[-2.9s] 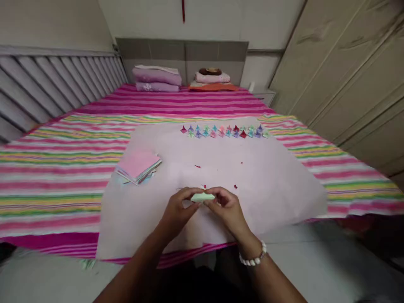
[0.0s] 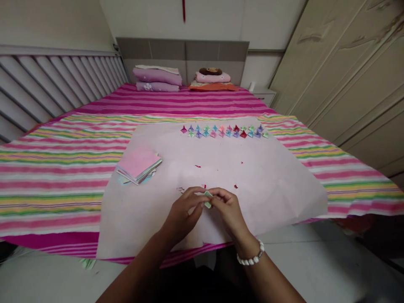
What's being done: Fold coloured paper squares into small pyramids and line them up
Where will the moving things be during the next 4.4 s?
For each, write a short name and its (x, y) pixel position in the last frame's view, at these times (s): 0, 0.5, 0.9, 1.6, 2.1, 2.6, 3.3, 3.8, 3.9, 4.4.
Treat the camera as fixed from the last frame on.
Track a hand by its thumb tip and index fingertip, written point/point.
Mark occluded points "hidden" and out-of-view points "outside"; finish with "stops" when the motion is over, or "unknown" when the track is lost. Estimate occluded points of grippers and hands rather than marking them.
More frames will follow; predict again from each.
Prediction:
light green origami pyramid: (208, 199) (204, 194) (204, 196) (205, 190) (205, 194) (203, 196) (203, 190) stops
left hand: (201, 203)/(212, 199) (202, 195)/(202, 194) (203, 190)/(200, 201) (203, 194)/(197, 191) (205, 195)/(200, 193) (205, 197)/(203, 195) (205, 197)/(203, 196) (202, 197)/(201, 193) (202, 197)/(202, 192) (200, 194)/(206, 191)
right hand: (207, 196)/(206, 194) (201, 200)/(203, 204) (198, 199)/(203, 211) (204, 196)/(205, 193) (207, 197)/(208, 190) (205, 198)/(206, 194) (205, 196)/(208, 194) (204, 196)/(205, 194) (204, 196)/(205, 193) (205, 194)/(201, 190)

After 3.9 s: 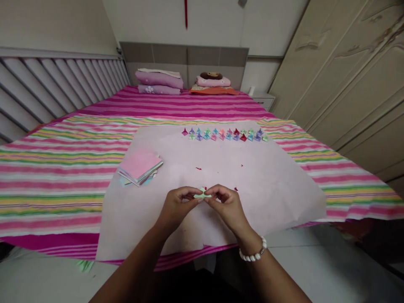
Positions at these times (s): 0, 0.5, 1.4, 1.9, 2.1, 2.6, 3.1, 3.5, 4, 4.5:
light green origami pyramid: (203, 195) (203, 195) (203, 198) (200, 191) (199, 188) (198, 181) stops
left hand: (203, 199)/(202, 194) (201, 195)/(207, 193) (202, 195)/(197, 200) (199, 185)/(196, 194) (196, 182)/(194, 189) (195, 182)/(197, 181) (195, 179)/(197, 179) (194, 179)/(196, 179) (195, 179)/(195, 180) (191, 182)/(195, 179)
right hand: (205, 198)/(206, 194) (206, 196)/(202, 191) (203, 198)/(207, 199) (204, 185)/(203, 183) (202, 183)/(202, 184) (200, 177)/(200, 178) (200, 178)/(196, 177) (201, 178)/(199, 180) (202, 179)/(201, 180) (205, 178)/(201, 179)

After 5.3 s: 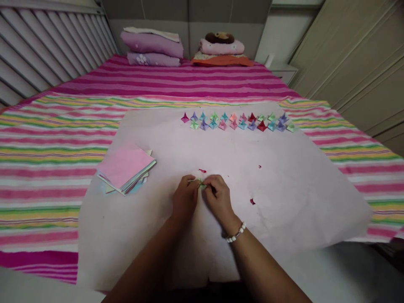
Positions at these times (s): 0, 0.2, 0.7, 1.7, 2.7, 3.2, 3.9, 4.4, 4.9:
light green origami pyramid: (201, 183) (201, 185) (200, 182) (201, 181) (183, 127) stops
left hand: (196, 186)/(201, 185) (196, 185)/(201, 183) (196, 184)/(201, 181) (197, 182)/(202, 178) (189, 183)/(193, 175) (188, 184)/(194, 176) (172, 208)/(175, 200) (140, 204)/(130, 196) (141, 204)/(131, 196)
right hand: (209, 187)/(202, 185) (208, 189)/(200, 185) (208, 189)/(201, 186) (206, 188)/(202, 191) (189, 131)/(184, 135) (184, 135)/(184, 132) (196, 185)/(197, 174) (194, 184)/(195, 172) (193, 184)/(194, 172)

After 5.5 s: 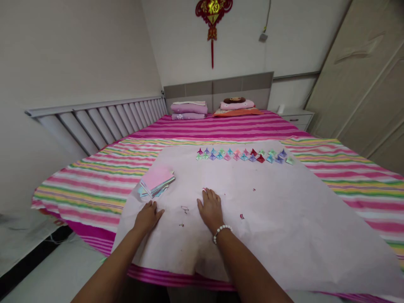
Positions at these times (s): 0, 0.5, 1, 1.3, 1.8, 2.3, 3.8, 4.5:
left hand: (161, 209)/(155, 203) (162, 210)/(156, 203) (171, 227)/(166, 210) (182, 261)/(193, 236) (171, 250)/(181, 236) (170, 235)/(175, 232) unknown
right hand: (199, 199)/(202, 191) (200, 199)/(203, 191) (221, 206)/(222, 195) (298, 287)/(290, 251) (285, 281)/(271, 255) (234, 293)/(233, 281) (219, 248)/(225, 264) (214, 228)/(214, 234)

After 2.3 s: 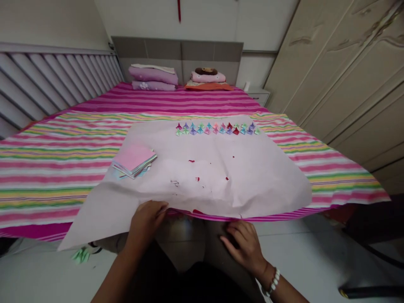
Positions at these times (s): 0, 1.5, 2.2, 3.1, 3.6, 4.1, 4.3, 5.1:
pink paper square: (134, 157) (134, 157) (134, 157) (139, 157) (151, 160) (151, 159) (151, 160) (168, 167)
stack of coloured paper squares: (134, 162) (134, 162) (134, 162) (140, 160) (152, 162) stops
right hand: (225, 233)/(225, 225) (213, 206)/(218, 217) (204, 193)/(204, 198) (204, 193)/(205, 199) stops

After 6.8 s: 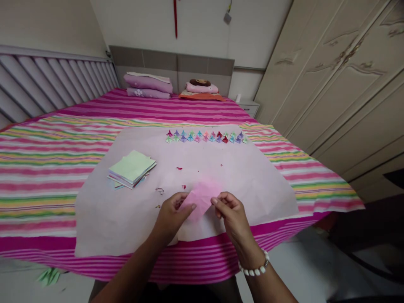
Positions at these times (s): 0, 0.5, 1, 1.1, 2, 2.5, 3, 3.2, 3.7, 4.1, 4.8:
pink paper square: (202, 200) (195, 203) (196, 200) (200, 204) (193, 194) (196, 197) (195, 196) (198, 198) (206, 204) (208, 206) (208, 208)
left hand: (198, 205)/(194, 197) (193, 197)/(201, 196) (197, 201)/(201, 193) (200, 206)/(204, 198) (194, 195)/(196, 194) (196, 200)/(201, 198) (200, 204)/(202, 206) (202, 207)/(203, 211) (198, 206)/(194, 197) (200, 208)/(200, 196) (199, 204)/(200, 205)
right hand: (212, 198)/(216, 200) (211, 217)/(202, 214) (219, 211)/(214, 202) (220, 206)/(216, 197) (213, 209)/(218, 193) (210, 214)/(202, 211) (204, 208)/(209, 203) (204, 208)/(207, 194) (203, 207)/(202, 201) (210, 201)/(207, 198) (208, 204)/(212, 187)

